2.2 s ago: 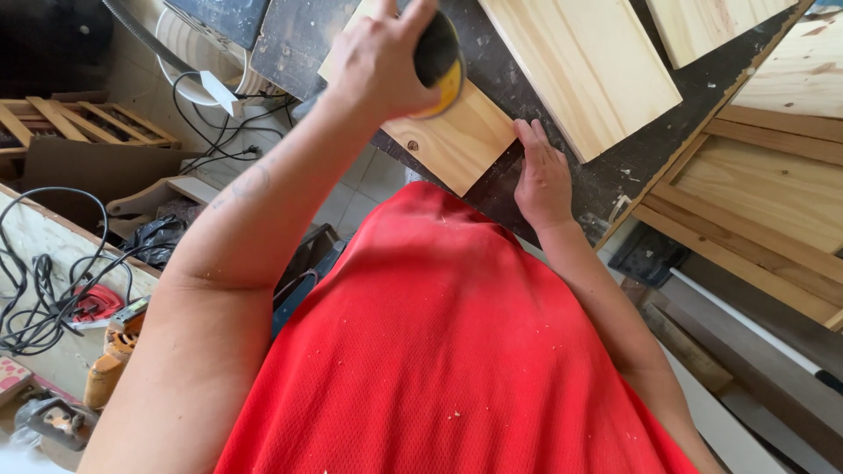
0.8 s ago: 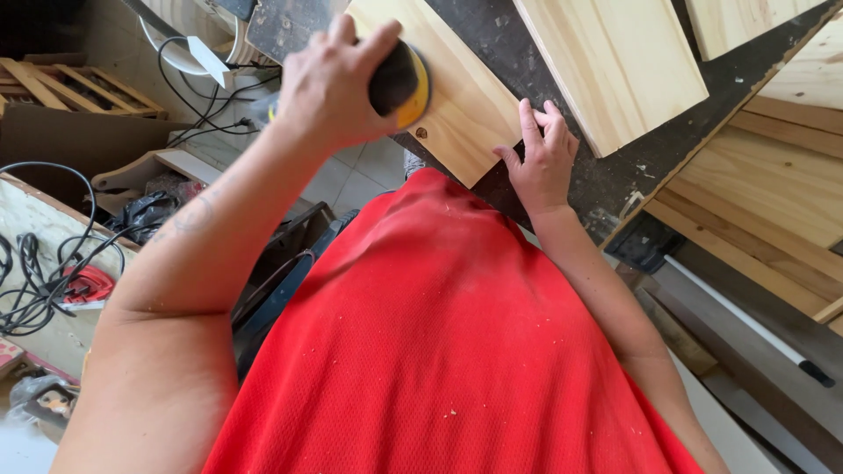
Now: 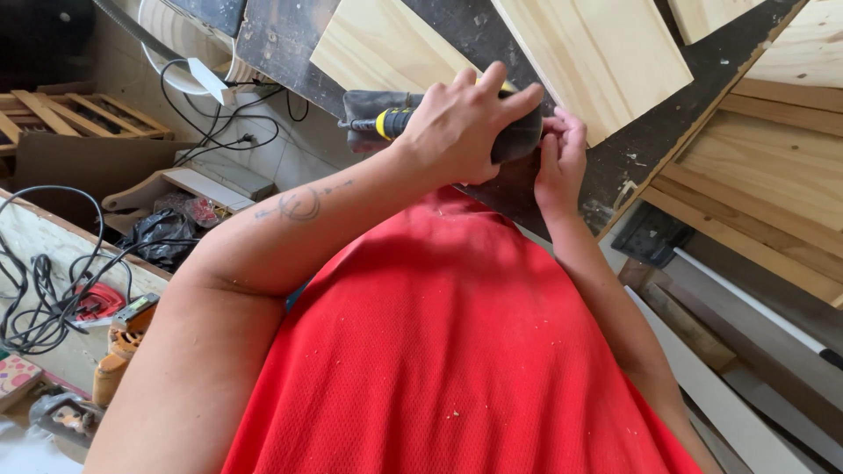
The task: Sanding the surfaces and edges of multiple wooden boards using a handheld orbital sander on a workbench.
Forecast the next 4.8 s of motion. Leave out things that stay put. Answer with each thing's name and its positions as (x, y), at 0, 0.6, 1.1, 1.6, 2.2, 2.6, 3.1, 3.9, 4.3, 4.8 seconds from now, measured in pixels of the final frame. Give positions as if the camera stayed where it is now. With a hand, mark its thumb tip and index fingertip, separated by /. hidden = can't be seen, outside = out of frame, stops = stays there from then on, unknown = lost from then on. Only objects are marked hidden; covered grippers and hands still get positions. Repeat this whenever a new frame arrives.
black and yellow orbital sander: (498, 125) (444, 58) (483, 78) (357, 6) (409, 78) (422, 141) (305, 53) (428, 143) (352, 45) (415, 30)
left hand: (496, 154)/(534, 91) (459, 75)/outside (509, 104)/(511, 23) (388, 22)/outside (437, 101)/(424, 25) (440, 171)/(453, 105) (312, 69)/(286, 1) (430, 183)/(463, 101) (369, 63)/outside (431, 43)/outside
right hand: (550, 134)/(553, 112) (486, 180)/(486, 152) (486, 175)/(483, 160) (479, 174)/(482, 159) (524, 148)/(502, 119) (491, 149)/(502, 116) (456, 173)/(500, 115) (491, 152)/(505, 115) (468, 158)/(498, 120) (470, 166)/(522, 123)

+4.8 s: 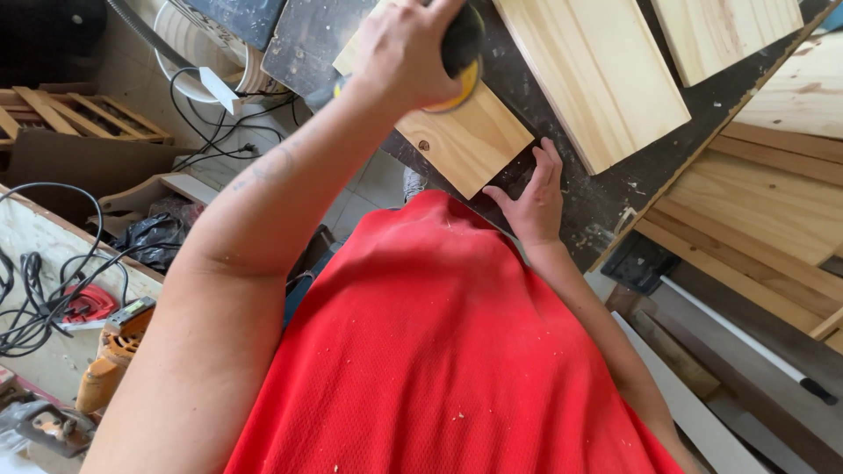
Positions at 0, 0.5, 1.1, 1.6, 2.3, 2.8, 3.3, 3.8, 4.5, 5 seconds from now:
black and yellow orbital sander: (443, 58) (514, 147) (380, 87) (263, 55) (336, 99) (408, 104) (438, 77) (376, 29) (388, 127) (355, 37)
narrow pine board with a dark knot: (437, 100) (437, 100) (437, 100) (426, 99) (419, 113) stops
left hand: (457, 71)/(453, 18) (504, 175)/(546, 111) (390, 112)/(377, 38) (265, 92)/(213, 12) (350, 128)/(322, 52) (435, 128)/(415, 61) (459, 95)/(450, 27) (383, 32)/outside (415, 150)/(400, 82) (359, 42)/outside
right hand: (482, 186)/(534, 148) (556, 176)/(562, 160) (434, 217)/(466, 135) (456, 193)/(463, 157) (457, 191)/(518, 126) (452, 213)/(518, 131) (458, 212)/(518, 131) (454, 212)/(518, 131) (447, 211)/(515, 132) (448, 206)/(514, 130)

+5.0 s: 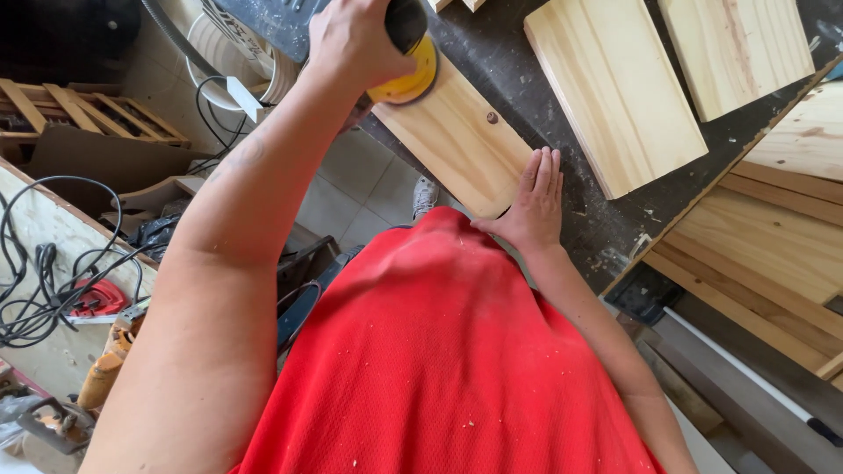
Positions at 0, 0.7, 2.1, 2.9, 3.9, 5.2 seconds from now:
black and yellow orbital sander: (398, 55) (385, 91) (392, 54) (471, 88) (468, 147) (462, 154)
left hand: (401, 60)/(390, 4) (397, 105)/(385, 33) (398, 62)/(386, 17) (500, 107)/(499, 43) (477, 175)/(498, 103) (473, 189)/(494, 117)

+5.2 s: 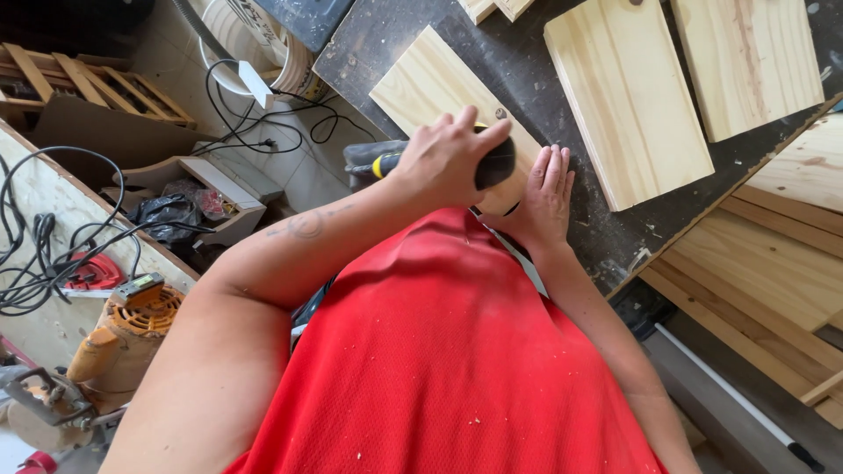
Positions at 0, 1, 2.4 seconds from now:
black and yellow orbital sander: (474, 155) (489, 89) (485, 94)
left hand: (483, 191)/(509, 121) (510, 107)/(514, 47) (502, 114)/(508, 54)

